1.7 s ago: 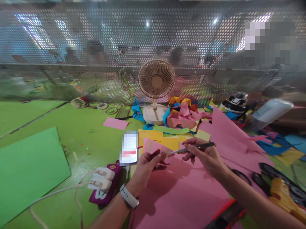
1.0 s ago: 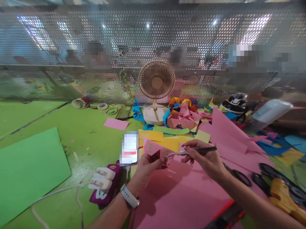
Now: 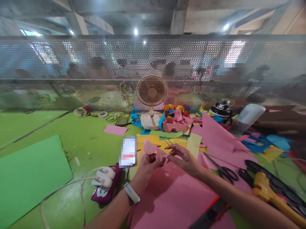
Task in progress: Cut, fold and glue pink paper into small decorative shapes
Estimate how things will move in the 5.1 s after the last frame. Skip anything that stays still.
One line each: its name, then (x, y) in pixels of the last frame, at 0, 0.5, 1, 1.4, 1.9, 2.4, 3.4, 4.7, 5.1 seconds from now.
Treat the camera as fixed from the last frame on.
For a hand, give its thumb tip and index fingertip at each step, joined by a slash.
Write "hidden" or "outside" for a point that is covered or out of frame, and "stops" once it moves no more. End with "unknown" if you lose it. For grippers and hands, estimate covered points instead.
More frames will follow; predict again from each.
small folded pink paper cutout: (155, 150) (155, 151) (156, 153) (162, 148) (160, 144) (161, 145) (179, 112) stops
dark pen-like tool with silver tip: (179, 153) (178, 151) (179, 150) (187, 144) (190, 134) (193, 135) hidden hidden hidden
red and black utility knife: (212, 213) (212, 213) (212, 213) (212, 213) (212, 213) (212, 213) (212, 213) (212, 213) (209, 206)
left hand: (165, 159)/(163, 153) (163, 157)/(162, 152) (164, 159)/(161, 148) (151, 148)/(151, 147) (150, 148)/(150, 146) (151, 149)/(151, 146) (153, 148)/(156, 147) (191, 219)/(196, 189) (192, 219)/(199, 191)
right hand: (169, 157)/(167, 150) (170, 158)/(167, 150) (173, 155)/(168, 146) (180, 149)/(174, 142) (182, 138)/(179, 135) (176, 147)/(174, 140) (193, 125)/(190, 122) (198, 171)/(191, 157) (220, 214)/(206, 188)

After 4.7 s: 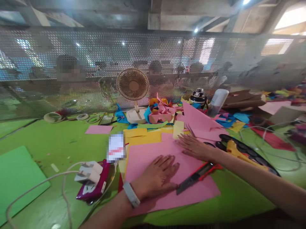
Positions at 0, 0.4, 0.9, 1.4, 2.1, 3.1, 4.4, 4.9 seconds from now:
red and black utility knife: (196, 177) (194, 176) (184, 146) (182, 133) (185, 136) stops
large pink paper sheet: (167, 175) (167, 175) (167, 175) (167, 175) (167, 175) (172, 171) (193, 183) (183, 179)
left hand: (180, 189)/(182, 165) (180, 189)/(184, 165) (181, 190)/(184, 162) (180, 190)/(183, 166) (180, 192)/(179, 166) (186, 207)/(184, 177) (172, 188)/(181, 185) (161, 204)/(177, 195)
right hand: (184, 152)/(177, 141) (203, 180)/(191, 163) (189, 148)/(187, 146) (185, 148)/(182, 139) (206, 185)/(192, 178) (200, 173)/(193, 175) (209, 179)/(192, 161) (196, 159)/(183, 149)

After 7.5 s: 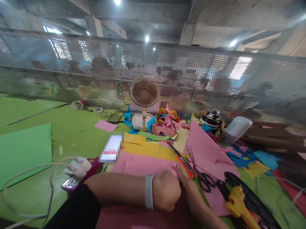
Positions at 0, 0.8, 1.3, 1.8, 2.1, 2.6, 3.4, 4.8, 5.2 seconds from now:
large pink paper sheet: (153, 180) (153, 181) (152, 181) (152, 176) stops
left hand: (175, 205)/(170, 199) (166, 225)/(172, 190) (153, 209)/(164, 189) (152, 201)/(162, 181) (151, 197)/(161, 179) (151, 198)/(159, 179) (151, 202)/(159, 178) (147, 225)/(161, 186) outside/(160, 186)
right hand: (180, 183)/(172, 167) (175, 181)/(172, 171) (174, 184)/(172, 172) (165, 199)/(161, 183) (165, 198)/(161, 184) (163, 199)/(161, 181) (162, 198)/(161, 179) (164, 204)/(161, 181) outside/(157, 186)

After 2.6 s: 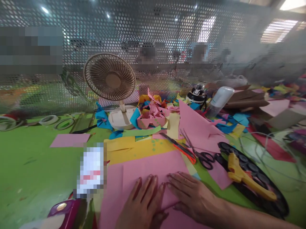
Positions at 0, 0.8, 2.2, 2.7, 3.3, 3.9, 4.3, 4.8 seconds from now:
left hand: (162, 212)/(165, 187) (165, 218)/(165, 186) outside/(171, 196) outside/(169, 196) (143, 217)/(161, 209) (141, 213)/(157, 209) (139, 214)/(158, 210) outside/(161, 212)
right hand: (175, 206)/(168, 187) (175, 206)/(167, 184) (178, 211)/(167, 188) outside/(167, 200) outside/(185, 194) (165, 208)/(169, 215) (167, 218)/(178, 218) (194, 199)/(205, 200)

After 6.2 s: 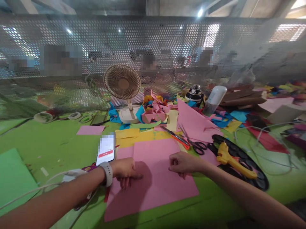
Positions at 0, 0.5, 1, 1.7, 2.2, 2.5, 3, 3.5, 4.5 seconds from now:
red and black utility knife: (177, 137) (177, 137) (177, 137) (172, 136) (186, 137) (190, 150) (189, 152) (192, 157) (189, 162)
large pink paper sheet: (158, 158) (156, 157) (153, 155) (153, 154) (153, 154) (152, 154) (152, 154) (153, 154) hidden
left hand: (148, 176)/(128, 187) (148, 153)/(141, 156) (164, 160)/(156, 142) (164, 161)/(160, 142) (164, 161)/(160, 143) (164, 161)/(160, 142) (164, 160)/(160, 142) (165, 161)/(165, 145) unknown
right hand: (173, 170)/(174, 171) (169, 154)/(169, 156) (179, 140)/(177, 138) (179, 139)/(176, 134) (184, 134)/(181, 129) (194, 154)/(189, 148) (204, 160)/(195, 152) (197, 160)/(193, 156) (195, 166)/(189, 160)

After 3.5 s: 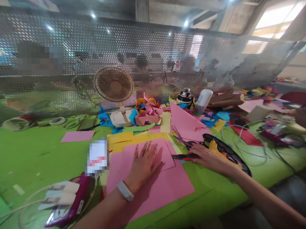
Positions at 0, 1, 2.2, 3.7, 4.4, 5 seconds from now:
red and black utility knife: (187, 157) (185, 161) (181, 166) (181, 165) (179, 167) (175, 172)
right hand: (192, 159)/(187, 156) (190, 165)/(184, 160) (191, 171)/(184, 164) (192, 169)/(186, 164) (188, 170)/(181, 164) (184, 173)/(178, 167)

